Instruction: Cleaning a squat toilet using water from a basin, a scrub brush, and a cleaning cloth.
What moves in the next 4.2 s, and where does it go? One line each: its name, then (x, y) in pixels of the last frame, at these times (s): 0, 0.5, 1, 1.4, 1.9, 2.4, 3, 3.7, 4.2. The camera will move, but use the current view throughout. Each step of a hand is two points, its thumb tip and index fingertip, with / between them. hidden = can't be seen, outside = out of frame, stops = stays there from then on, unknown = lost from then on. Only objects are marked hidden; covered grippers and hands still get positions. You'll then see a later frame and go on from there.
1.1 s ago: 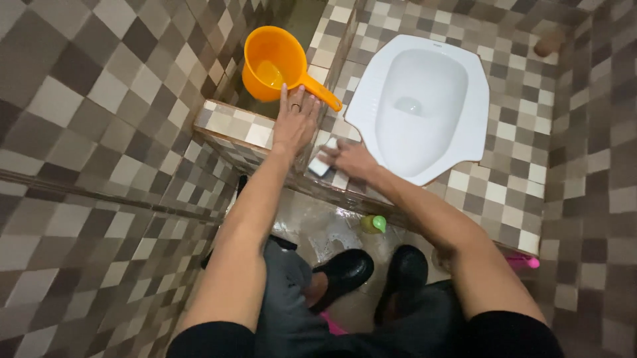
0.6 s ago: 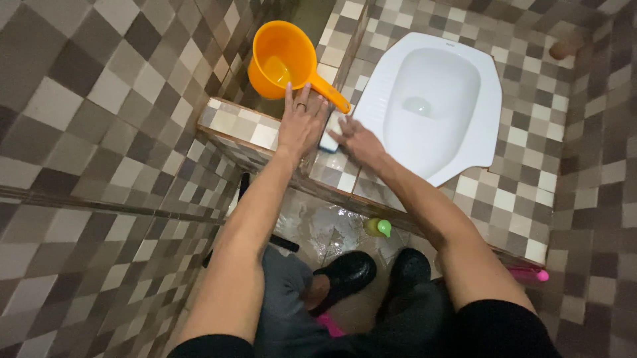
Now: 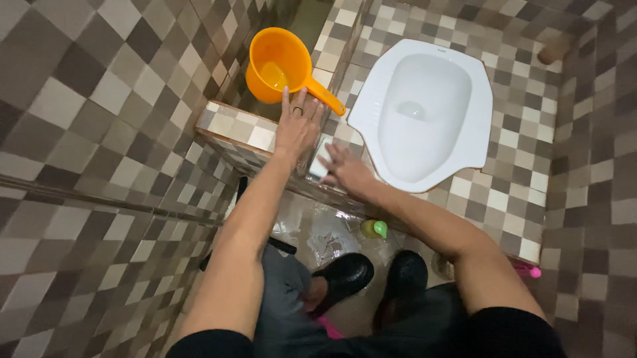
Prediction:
white scrub brush with blue bristles: (322, 160) (331, 127) (329, 171) (325, 155) (354, 149) (371, 182) (330, 129) (358, 145) (326, 144)
right hand: (320, 182)/(316, 157) (328, 145)/(327, 122) (329, 193)/(325, 174) (321, 175)/(325, 152) (354, 170)/(348, 132) (369, 208)/(364, 169) (322, 151)/(327, 116) (353, 167)/(350, 133) (321, 167)/(321, 133)

